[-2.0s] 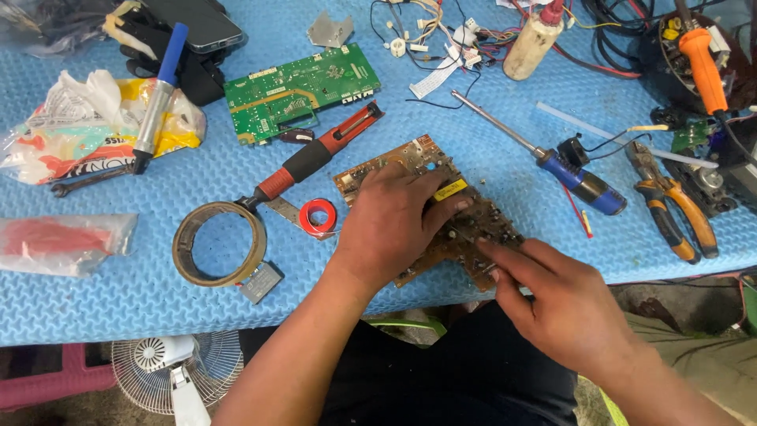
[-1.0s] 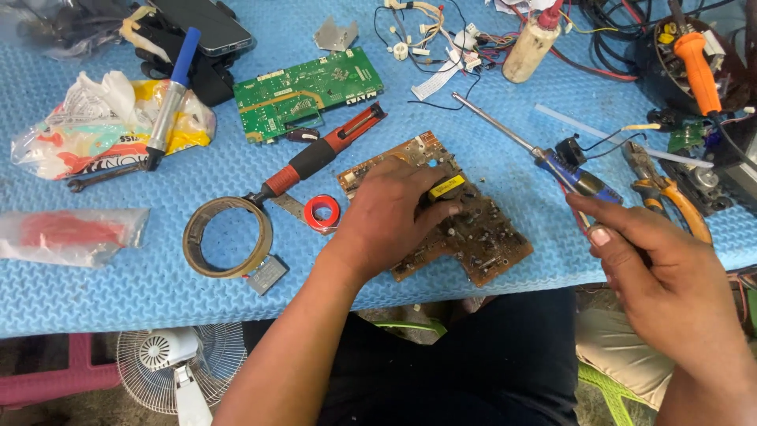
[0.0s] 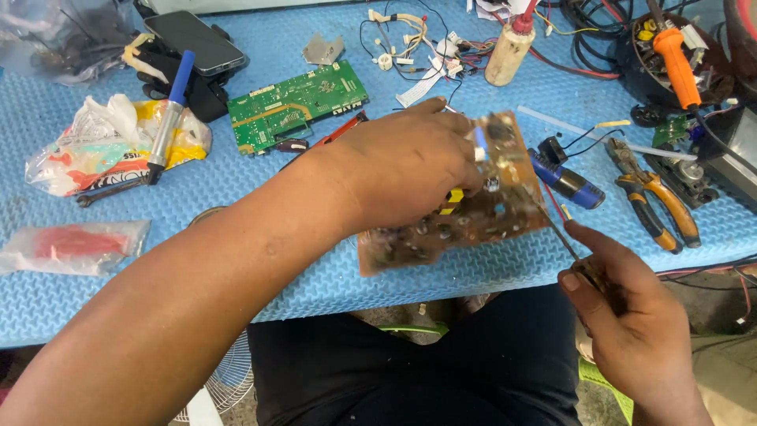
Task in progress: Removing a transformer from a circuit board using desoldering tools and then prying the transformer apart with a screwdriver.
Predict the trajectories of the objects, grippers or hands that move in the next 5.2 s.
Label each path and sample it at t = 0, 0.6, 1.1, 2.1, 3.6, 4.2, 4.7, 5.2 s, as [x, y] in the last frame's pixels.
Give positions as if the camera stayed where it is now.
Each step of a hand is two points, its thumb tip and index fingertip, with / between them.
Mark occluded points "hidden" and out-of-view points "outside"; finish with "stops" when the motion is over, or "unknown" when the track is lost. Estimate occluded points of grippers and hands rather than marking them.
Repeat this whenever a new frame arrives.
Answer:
brown circuit board: [455, 204] [463, 229] [466, 230] [457, 227] [459, 223] [458, 217] [461, 217] [452, 219]
transformer with yellow tape: [451, 202] [451, 214] [452, 223] [441, 211] [441, 208] [440, 208] [441, 208] [436, 205]
small screwdriver with black and yellow handle: [583, 266] [554, 294] [532, 290] [520, 250] [520, 242] [504, 247] [495, 243] [491, 240]
left hand: [430, 183]/[460, 199] [426, 226]/[469, 234] [471, 257]/[467, 194] [452, 218]/[453, 188] [450, 214]/[446, 201] [451, 213]/[448, 195] [453, 215]/[447, 194] [445, 211]/[445, 186]
right hand: [570, 279]/[576, 227] [534, 300]/[525, 265] [522, 304]/[512, 262] [502, 255]/[486, 235] [517, 254]/[498, 233] [531, 272]/[509, 241] [524, 268]/[499, 240] [496, 233]/[487, 229]

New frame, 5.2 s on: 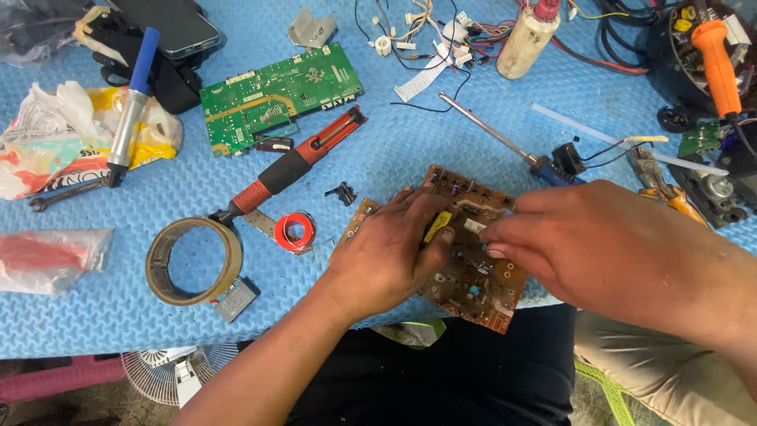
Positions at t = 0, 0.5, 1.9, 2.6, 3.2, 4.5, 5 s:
brown circuit board: [454, 244] [460, 241] [451, 246] [450, 245] [420, 175] [409, 170] [409, 170]
transformer with yellow tape: [436, 227] [437, 226] [389, 222] [347, 226] [302, 254] [410, 263] [428, 263]
small screwdriver with black and yellow handle: [495, 261] [491, 258] [514, 219] [507, 199] [504, 137] [503, 214] [508, 213]
left hand: [447, 236]/[448, 204] [448, 232]/[447, 209] [353, 203]/[390, 191] [343, 255]/[340, 178] [327, 283]/[289, 230] [407, 283]/[408, 225] [413, 287]/[427, 245]
right hand: [503, 259]/[493, 251] [518, 286]/[494, 253] [464, 334]/[503, 227] [455, 329]/[497, 225] [424, 258]/[490, 160] [498, 230]/[519, 192] [433, 283]/[439, 230]

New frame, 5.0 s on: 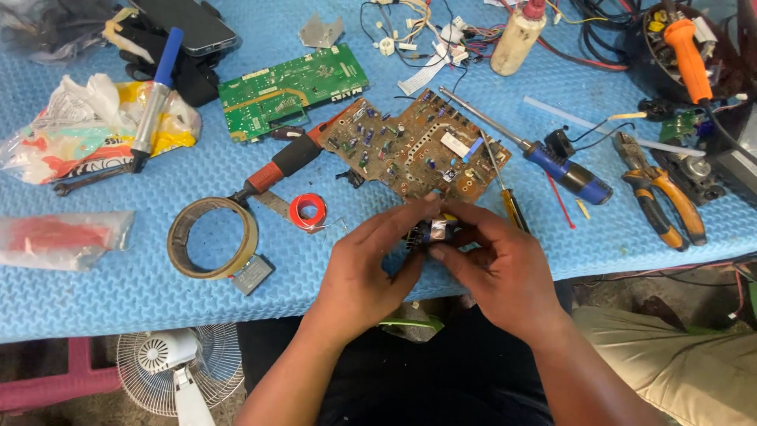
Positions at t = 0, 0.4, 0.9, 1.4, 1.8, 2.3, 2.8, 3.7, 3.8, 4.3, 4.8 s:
brown circuit board: [412, 147] [412, 147] [412, 147] [412, 147] [399, 144] [416, 133] [444, 61] [407, 105] stops
transformer with yellow tape: [433, 231] [432, 229] [398, 216] [404, 233] [397, 247] [394, 247] [394, 251] [409, 250] [407, 256] [408, 267] [403, 261]
left hand: [420, 251]/[434, 206] [426, 249]/[427, 209] [404, 236]/[388, 214] [409, 252]/[400, 226] [409, 268]/[402, 232] [407, 266]/[401, 232] [404, 271]/[402, 236] [422, 260]/[403, 235] [427, 257]/[407, 237] [422, 265]/[406, 237] [419, 261]/[407, 237]
right hand: [438, 253]/[442, 205] [463, 249]/[472, 204] [514, 234]/[529, 203] [500, 190]/[510, 155] [421, 175]/[418, 141] [446, 131]/[442, 120] [459, 94]/[452, 73] [316, 172]/[316, 159] [279, 217]/[296, 201] [294, 226]/[306, 210] [306, 226]/[296, 206]

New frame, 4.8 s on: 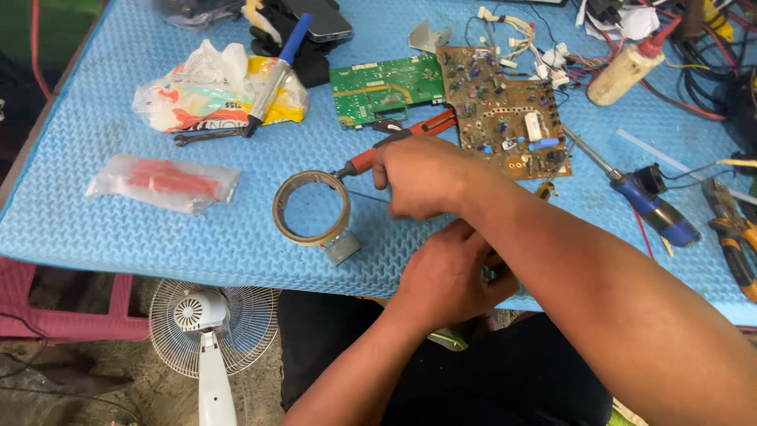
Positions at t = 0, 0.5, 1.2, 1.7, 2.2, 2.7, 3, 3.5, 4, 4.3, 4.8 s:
transformer with yellow tape: [493, 263] [497, 205] [500, 207] [507, 206] [509, 206] [495, 196] [485, 193] [490, 195] [486, 196] [469, 197] [472, 202]
flat metal cutter blade: [371, 196] [544, 150] [532, 219] [527, 222] [521, 228] [535, 208] [524, 226] [521, 226] [509, 225] [522, 214] [530, 216]
left hand: [509, 266]/[503, 240] [496, 219]/[499, 182] [502, 226]/[503, 191] [491, 227]/[510, 186] [497, 226]/[504, 181] [485, 211]/[480, 179] [481, 220]/[478, 170] [483, 218]/[484, 175] [470, 205]/[471, 191] [452, 193]/[468, 159] [475, 226]/[487, 177]
right hand: [396, 213]/[389, 193] [540, 177]/[548, 163] [545, 238]/[539, 209] [544, 236]/[533, 212] [545, 239]/[528, 218] [553, 230]/[551, 199] [533, 248]/[524, 234] [533, 241]/[520, 210] [515, 245]/[511, 208] [531, 233]/[514, 211] [536, 235]/[528, 219]

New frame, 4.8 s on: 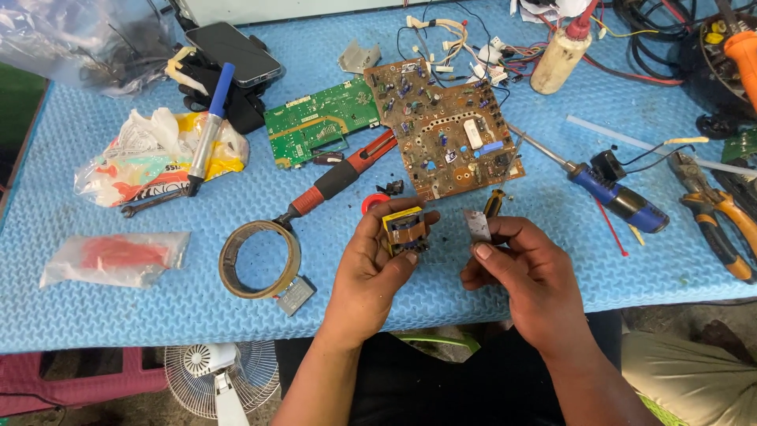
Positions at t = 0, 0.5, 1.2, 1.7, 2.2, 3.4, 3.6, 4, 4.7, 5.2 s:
transformer with yellow tape: [406, 232] [442, 239] [441, 232] [440, 228] [439, 229] [432, 221] stops
flat metal cutter blade: [479, 228] [482, 234] [481, 245] [474, 243] [465, 238] [463, 236] [461, 233] [452, 226] [457, 231] [457, 230]
left hand: [414, 255]/[417, 204] [444, 260]/[442, 219] [445, 252]/[436, 220] [443, 249]/[435, 215] [438, 247]/[435, 217] [435, 241]/[429, 211] [434, 241]/[431, 211] stops
right hand: [484, 250]/[477, 233] [487, 259]/[490, 228] [486, 267]/[483, 232] [478, 264]/[474, 230] [477, 267]/[470, 234] [471, 263]/[470, 227] [467, 257]/[467, 220] [464, 252]/[456, 220] [467, 255]/[464, 220] [472, 261]/[457, 226]

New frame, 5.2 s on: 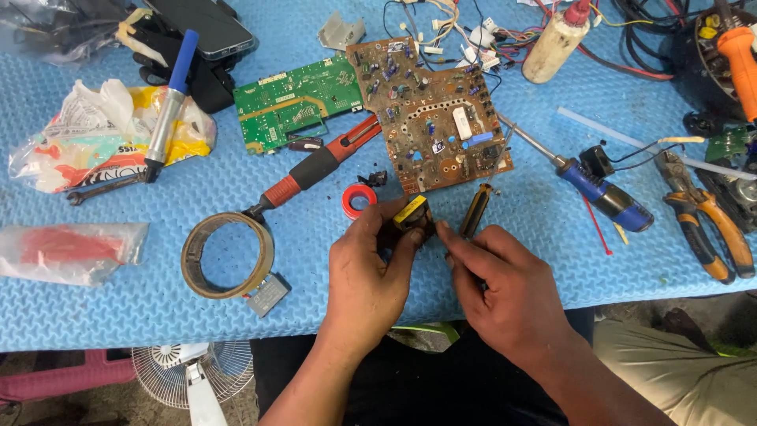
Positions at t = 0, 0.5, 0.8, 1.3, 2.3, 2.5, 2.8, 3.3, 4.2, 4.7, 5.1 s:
transformer with yellow tape: [413, 217] [418, 220] [420, 228] [421, 234] [415, 246] [416, 250] [417, 259] [412, 250] [415, 239] [411, 223] [410, 224]
flat metal cutter blade: [440, 228] [473, 201] [459, 202] [475, 195] [468, 247] [465, 247] [447, 252] [477, 224] [475, 293] [461, 290] [466, 288]
left hand: [415, 234]/[409, 207] [420, 239]/[408, 206] [424, 249]/[416, 215] [421, 249]/[410, 218] [408, 238]/[420, 210] [408, 240]/[422, 214] [412, 243]/[430, 220] [399, 232]/[419, 214] [382, 229]/[402, 189] [407, 250]/[408, 194] [407, 254]/[406, 191]
right hand: [454, 261]/[440, 224] [477, 233]/[454, 216] [446, 245]/[445, 219] [464, 235]/[454, 213] [469, 257]/[454, 231] [466, 255]/[450, 234] [465, 254]/[445, 246] [481, 245]/[470, 238] [453, 243]/[447, 238] [447, 242]/[435, 232] [433, 252]/[434, 226]

